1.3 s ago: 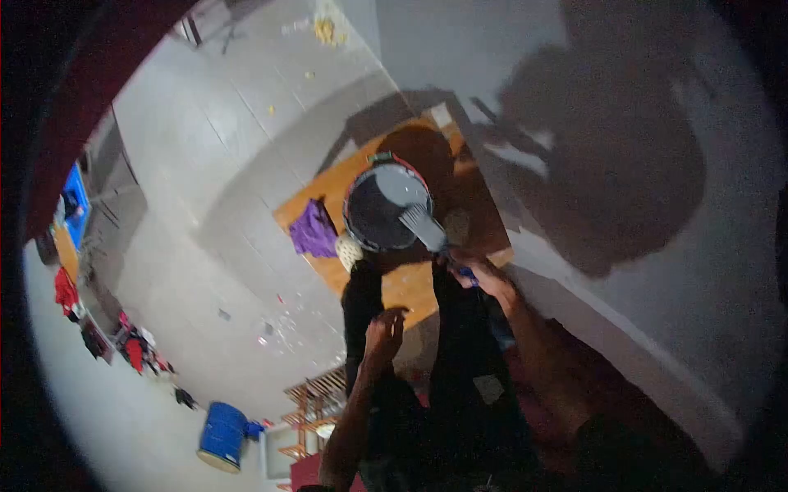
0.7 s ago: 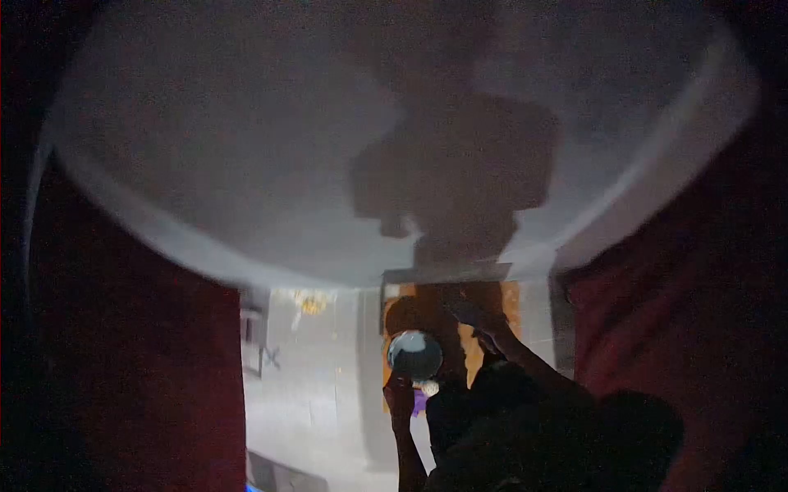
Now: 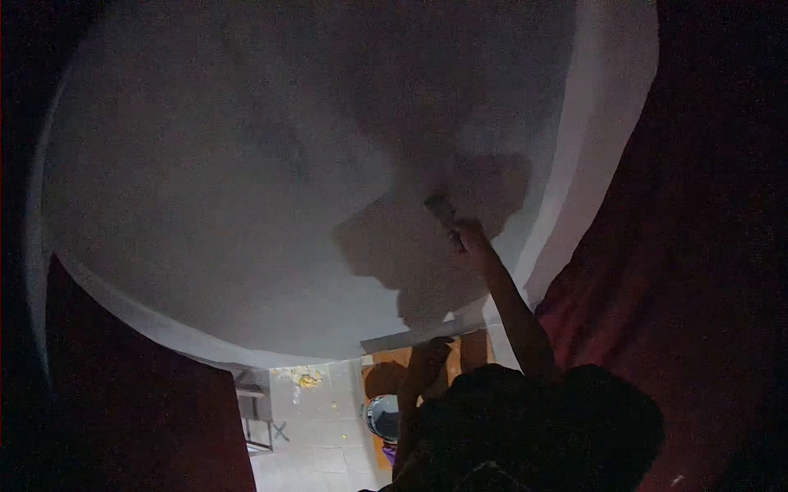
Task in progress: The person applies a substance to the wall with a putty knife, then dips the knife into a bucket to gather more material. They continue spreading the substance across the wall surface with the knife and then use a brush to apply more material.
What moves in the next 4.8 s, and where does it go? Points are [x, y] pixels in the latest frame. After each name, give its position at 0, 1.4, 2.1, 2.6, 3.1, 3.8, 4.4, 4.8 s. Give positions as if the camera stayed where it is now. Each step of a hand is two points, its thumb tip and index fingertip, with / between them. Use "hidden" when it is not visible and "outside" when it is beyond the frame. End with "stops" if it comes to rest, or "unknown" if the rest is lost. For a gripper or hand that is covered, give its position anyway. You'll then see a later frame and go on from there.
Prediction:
paintbrush with blue handle: [446, 219] [440, 158] [461, 167] [468, 225] [488, 138] [497, 160] [492, 217] [549, 95]
right hand: [448, 222]/[449, 233] [455, 177]/[455, 194] [469, 185]/[463, 198] [475, 239]/[472, 243] [494, 157]/[484, 169] [505, 176]/[496, 181] [494, 238]/[497, 237] [554, 123]/[546, 132]

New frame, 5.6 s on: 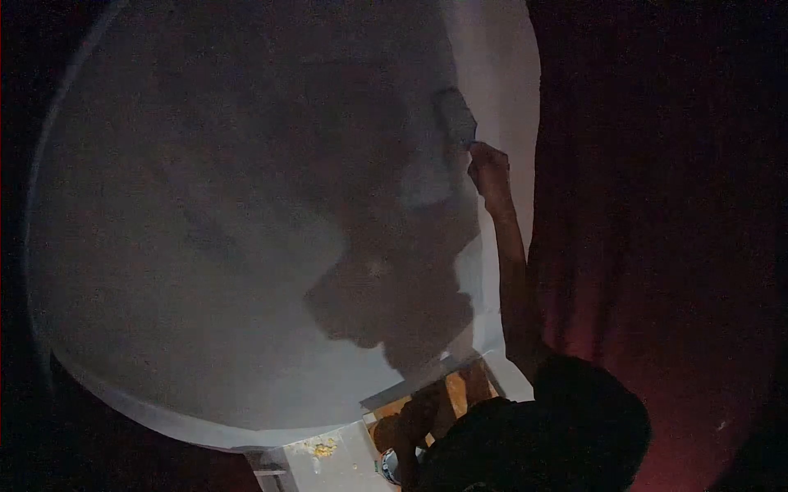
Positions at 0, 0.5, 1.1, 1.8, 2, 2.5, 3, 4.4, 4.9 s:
paintbrush with blue handle: [462, 125] [479, 221] [485, 226] [382, 351] [352, 329] [223, 204] [318, 266] [183, 146] [330, 278]
left hand: [438, 401]/[437, 393] [430, 412]/[428, 405] [447, 391]/[445, 388] [396, 377]/[403, 377] [365, 352]/[377, 355] [231, 235]/[250, 242] [328, 294]/[328, 292] [218, 188]/[194, 160] [337, 316]/[330, 288]
right hand: [475, 147]/[474, 167] [487, 224]/[488, 232] [495, 239]/[494, 250] [402, 366]/[396, 366] [374, 350]/[368, 344] [334, 336]/[335, 315] [369, 336]/[366, 325] [380, 344]/[377, 342] [400, 342]/[398, 340]

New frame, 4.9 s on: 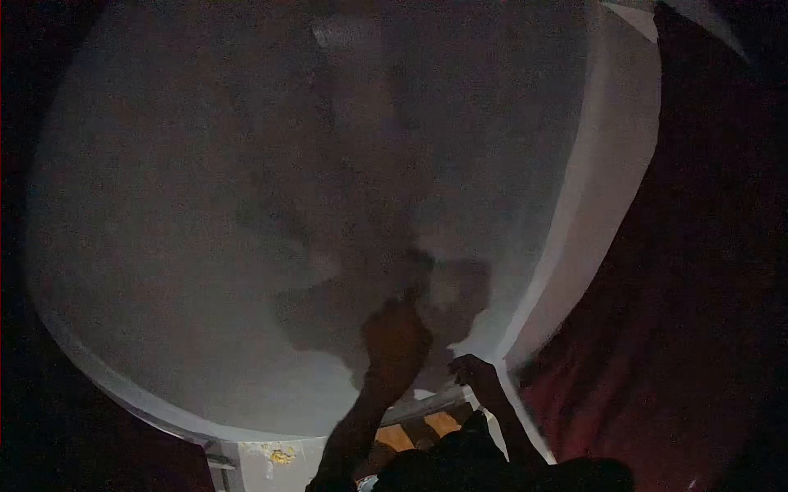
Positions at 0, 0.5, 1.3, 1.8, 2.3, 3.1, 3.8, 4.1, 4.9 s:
paintbrush with blue handle: [415, 282] [421, 257] [403, 329] [326, 217] [289, 183] [259, 170] [267, 214] [328, 308] [328, 318]
left hand: [412, 328]/[411, 294] [426, 302]/[418, 272] [399, 353]/[397, 335] [340, 261]/[334, 245] [305, 238]/[296, 213] [272, 217]/[267, 197] [280, 272]/[279, 260] [342, 340]/[333, 329] [337, 348]/[329, 337]
right hand: [459, 368]/[453, 366] [452, 368]/[448, 367] [471, 380]/[464, 377] [449, 373]/[443, 373] [448, 367]/[442, 369] [428, 384]/[424, 382] [436, 379]/[431, 379] [452, 382]/[445, 384] [448, 384]/[444, 385]

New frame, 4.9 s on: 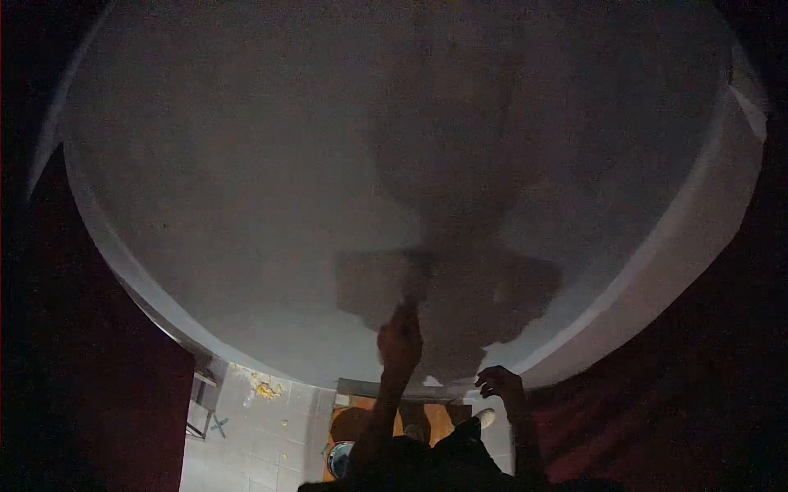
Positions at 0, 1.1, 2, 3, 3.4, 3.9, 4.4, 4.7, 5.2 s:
paintbrush with blue handle: [412, 287] [374, 226] [422, 303] [433, 355] [492, 260] [450, 329] [434, 388] [388, 416] [413, 390]
left hand: [411, 316]/[406, 304] [379, 268]/[372, 279] [421, 320]/[420, 321] [430, 373]/[428, 374] [494, 288]/[489, 301] [453, 347]/[447, 355] [450, 408]/[444, 411] [419, 436]/[409, 434] [434, 423]/[420, 417]
right hand: [489, 377]/[483, 376] [482, 372]/[475, 371] [488, 381]/[480, 379] [504, 403]/[498, 399] [516, 380]/[507, 380] [507, 346]/[496, 350] [462, 380]/[457, 383] [432, 415]/[422, 421] [428, 416]/[422, 411]

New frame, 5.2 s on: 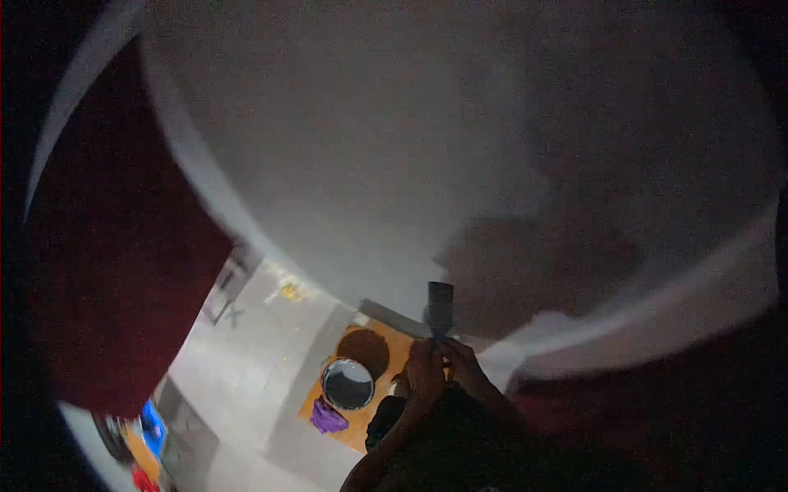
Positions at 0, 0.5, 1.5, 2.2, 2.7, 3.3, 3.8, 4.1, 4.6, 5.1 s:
paintbrush with blue handle: [440, 317] [521, 294] [511, 317] [511, 313] [568, 252] [596, 225] [531, 263] [558, 239] [579, 287] [522, 323]
left hand: [447, 356]/[436, 346] [454, 349]/[456, 343] [420, 363]/[426, 361] [421, 365]/[424, 363] [433, 375]/[438, 373] [434, 375]/[438, 375] [427, 371]/[432, 370] [425, 375]/[429, 376] [445, 367]/[450, 368] [471, 325]/[474, 328]
right hand: [443, 349]/[438, 342] [523, 297]/[514, 300] [513, 316]/[506, 325] [513, 319]/[506, 321] [566, 272]/[556, 275] [595, 254]/[577, 253] [527, 274]/[521, 280] [556, 265]/[539, 269] [572, 309]/[563, 312] [516, 335]/[518, 335]

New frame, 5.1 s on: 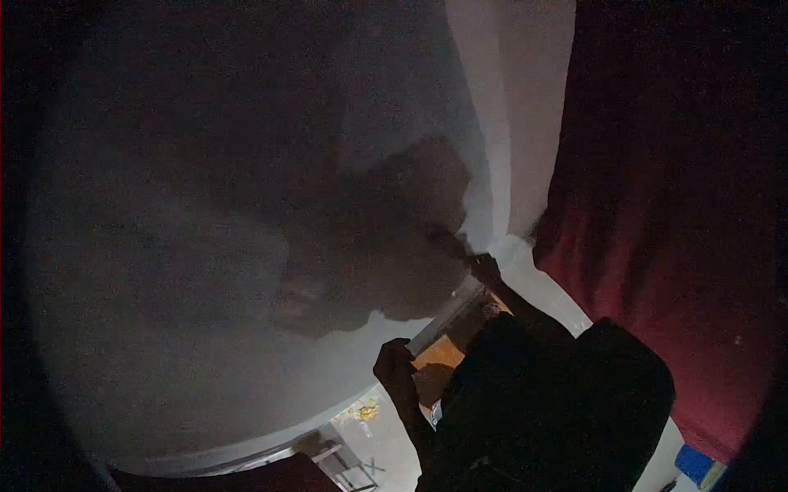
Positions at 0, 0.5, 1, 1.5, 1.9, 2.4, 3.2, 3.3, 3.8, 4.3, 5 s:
paintbrush with blue handle: [456, 247] [467, 166] [489, 201] [482, 179] [485, 139] [498, 218] [480, 238] [466, 214] [473, 198] [453, 145] [459, 253]
left hand: [400, 349]/[407, 344] [430, 309]/[435, 305] [443, 293]/[446, 287] [420, 283]/[429, 278] [446, 274]/[455, 273] [440, 280]/[447, 277] [431, 295]/[437, 286] [429, 294]/[433, 286] [439, 284]/[443, 278] [427, 275]/[431, 271] [402, 416]/[405, 407]
right hand: [464, 259]/[466, 255] [494, 185]/[488, 193] [500, 223]/[505, 222] [494, 193]/[496, 202] [506, 158]/[505, 166] [508, 228]/[510, 229] [489, 245]/[491, 248] [472, 223]/[472, 225] [486, 214]/[485, 213] [480, 160]/[480, 171] [474, 261]/[477, 268]

